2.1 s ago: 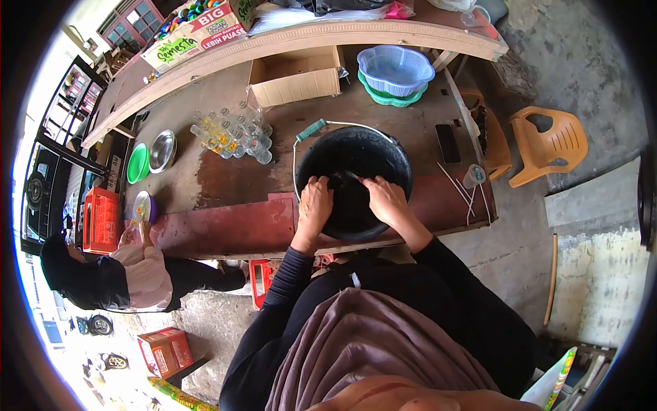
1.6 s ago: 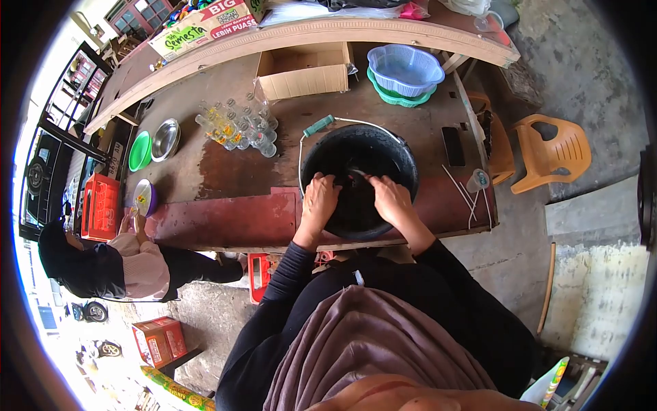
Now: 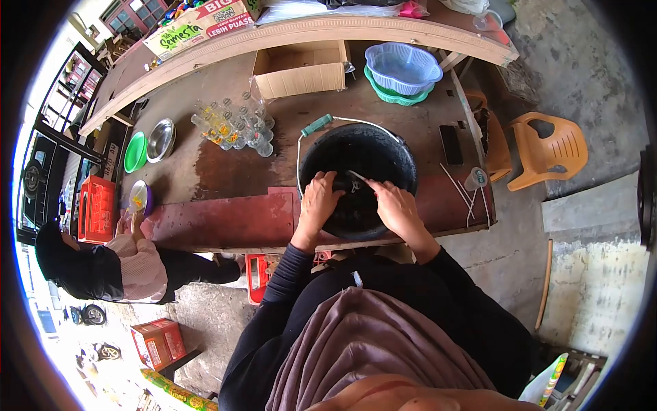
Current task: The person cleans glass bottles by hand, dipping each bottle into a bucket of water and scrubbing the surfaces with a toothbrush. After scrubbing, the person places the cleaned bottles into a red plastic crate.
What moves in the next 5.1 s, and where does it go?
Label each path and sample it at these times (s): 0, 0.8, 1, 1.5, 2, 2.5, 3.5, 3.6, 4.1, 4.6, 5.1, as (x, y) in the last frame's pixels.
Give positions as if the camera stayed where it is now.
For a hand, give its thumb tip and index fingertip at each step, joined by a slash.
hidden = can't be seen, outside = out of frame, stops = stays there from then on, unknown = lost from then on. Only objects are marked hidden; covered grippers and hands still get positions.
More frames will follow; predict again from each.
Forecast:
left hand: (343, 186)/(336, 173) (342, 190)/(336, 177) (342, 190)/(336, 178) (340, 188)/(334, 177) (343, 185)/(336, 176) (342, 187)/(337, 176) (341, 193)/(332, 180) (340, 192)/(332, 178) (341, 194)/(332, 182) (352, 190)/(341, 189) (339, 186)/(332, 187)
right hand: (382, 193)/(376, 182) (382, 192)/(376, 183) (378, 194)/(371, 185) (377, 193)/(369, 185) (377, 190)/(369, 183) (377, 192)/(371, 185) (376, 190)/(368, 178) (374, 189)/(368, 177) (373, 191)/(367, 180) (378, 187)/(369, 176) (376, 174)/(369, 163)

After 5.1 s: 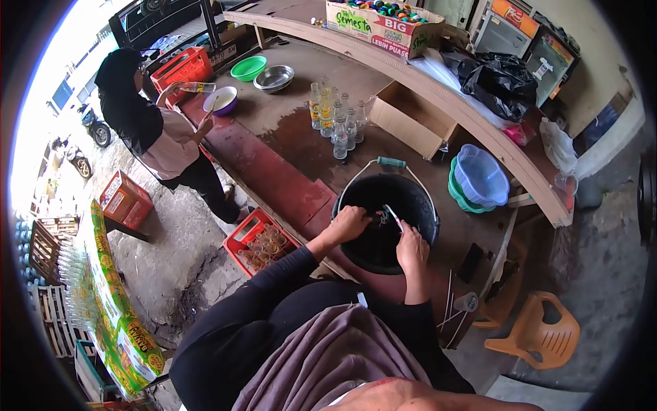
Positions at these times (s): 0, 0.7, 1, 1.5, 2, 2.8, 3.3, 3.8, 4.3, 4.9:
pink and white toothbrush: (396, 219) (396, 223) (398, 224) (386, 227) (387, 219) (401, 226) (388, 220) (409, 213) (417, 214) (417, 215)
clear glass bottle: (374, 218) (373, 221) (373, 219) (369, 223) (373, 221) (370, 215) (345, 201) (376, 215) (382, 221) (377, 227)
left hand: (370, 216)/(365, 213) (367, 222)/(360, 219) (368, 219)/(361, 211) (370, 229)/(365, 216) (370, 225)/(369, 212) (364, 211)/(363, 201) (340, 197)/(338, 185) (385, 207)/(386, 195) (391, 233)/(386, 210) (395, 212)/(386, 211)
right hand: (402, 230)/(404, 219) (404, 230)/(403, 224) (405, 232)/(404, 226) (396, 233)/(394, 227) (400, 229)/(397, 224) (407, 236)/(407, 227) (396, 231)/(396, 228) (414, 227)/(416, 220) (420, 230)/(424, 221) (421, 233)/(426, 222)

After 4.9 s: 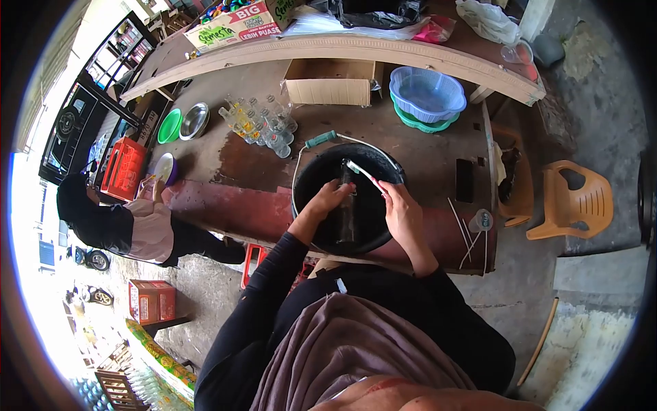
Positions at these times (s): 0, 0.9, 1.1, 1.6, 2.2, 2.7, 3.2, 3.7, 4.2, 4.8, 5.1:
pink and white toothbrush: (370, 178) (365, 180) (377, 179) (358, 185) (364, 182) (347, 190) (368, 171) (362, 180) (349, 189) stops
clear glass bottle: (346, 206) (323, 219) (319, 218) (323, 217) (329, 217) (322, 219) (321, 220) (329, 221) (326, 217) (322, 214) (326, 222)
left hand: (353, 183)/(348, 184) (335, 198)/(340, 194) (325, 189)/(341, 191) (331, 187)/(340, 188) (347, 205)/(330, 188) (320, 189)/(344, 190) (331, 194)/(336, 186) (345, 201)/(333, 188) (334, 189)/(339, 187) (317, 183)/(332, 180) (336, 197)/(333, 178)
right hand: (385, 193)/(383, 180) (382, 192)/(377, 183) (389, 189)/(386, 178) (376, 198)/(370, 187) (382, 191)/(376, 182) (370, 204)/(361, 188) (386, 185)/(381, 174) (378, 187)/(374, 179) (367, 193)/(361, 185) stops

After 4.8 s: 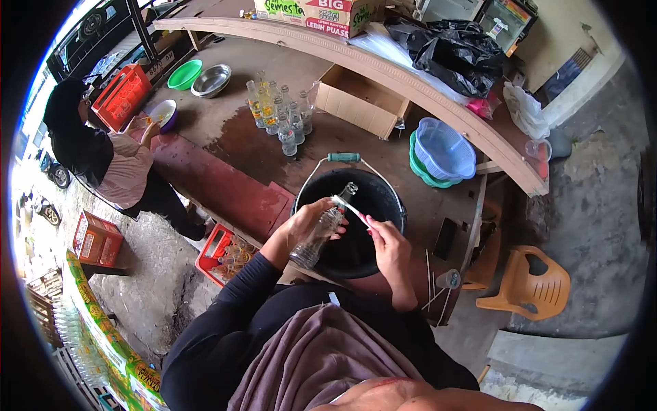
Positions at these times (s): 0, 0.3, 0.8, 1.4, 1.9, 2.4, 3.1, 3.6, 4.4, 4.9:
pink and white toothbrush: (359, 215) (356, 217) (376, 207) (374, 206) (379, 204) (360, 213) (361, 219) (353, 225) (358, 221) (358, 222)
clear glass bottle: (321, 229) (321, 237) (326, 242) (319, 238) (318, 233) (325, 203) (303, 192) (245, 149) (272, 131) (276, 138)
left hand: (328, 198)/(342, 200) (341, 218)/(340, 198) (345, 232)/(337, 203) (324, 207)/(342, 215) (328, 201)/(343, 203) (331, 189)/(324, 174) (304, 181)/(291, 171) (237, 132)/(228, 131) (279, 125)/(267, 118) (272, 145)/(257, 131)
right hand: (373, 228)/(370, 216) (374, 227)/(372, 216) (390, 221)/(388, 213) (385, 223)/(383, 212) (391, 217)/(390, 207) (373, 231)/(371, 220) (373, 231)/(372, 221) (365, 237)/(365, 226) stops

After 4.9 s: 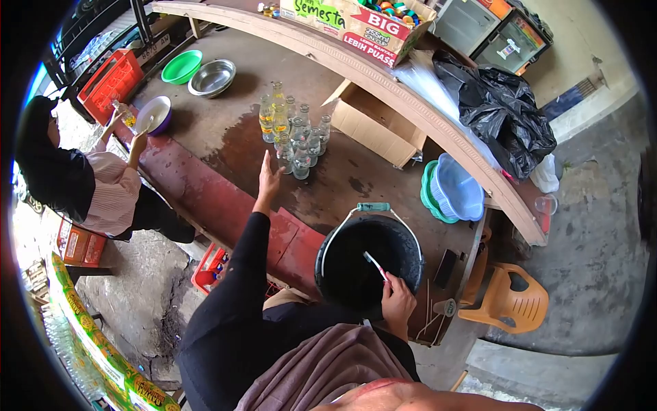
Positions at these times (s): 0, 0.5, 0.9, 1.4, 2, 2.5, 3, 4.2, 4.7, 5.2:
clear glass bottle: hidden hidden (281, 286) (281, 286) (281, 286) (271, 288) (259, 291) (360, 273) (354, 250) (364, 252)
left hand: (283, 166)/(266, 148) (232, 215)/(228, 208) (225, 282)/(222, 276) (256, 305)/(254, 301) (287, 284)/(281, 277) (286, 290)/(284, 281) (256, 287)/(248, 285) (363, 258)/(351, 253) (357, 245)/(360, 233) (355, 249)/(360, 238)

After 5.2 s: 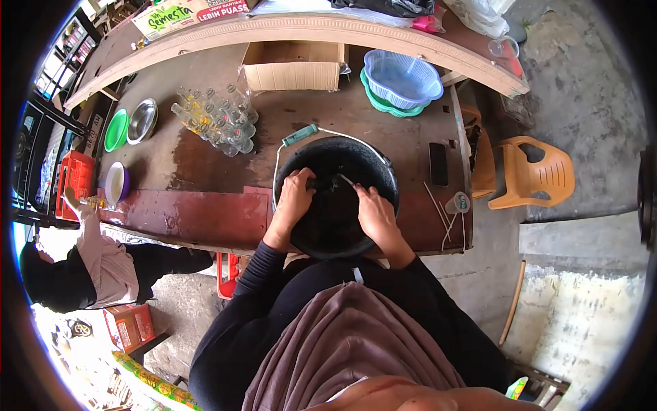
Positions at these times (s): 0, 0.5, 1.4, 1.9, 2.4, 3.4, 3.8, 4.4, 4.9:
pink and white toothbrush: (352, 184) (334, 189) (337, 191) (349, 192) (332, 197) (337, 180) (347, 188) (331, 203) (353, 180)
clear glass bottle: (320, 185) (317, 184) (322, 189) (322, 191) (317, 190) (341, 211) (320, 214) (310, 220) (302, 220)
left hand: (313, 186)/(311, 173) (315, 183)/(309, 171) (318, 193)/(311, 178) (318, 194)/(310, 181) (318, 189)/(311, 178) (334, 184)/(336, 182) (309, 183)/(325, 190) (317, 217)/(315, 193) (308, 214)/(312, 198)
right hand: (366, 200)/(360, 182) (351, 208)/(342, 189) (353, 211)/(348, 191) (360, 208)/(355, 191) (351, 215)/(341, 197) (348, 200)/(348, 200) (363, 198)/(357, 185) (355, 204)/(349, 198) (369, 189)/(365, 182)

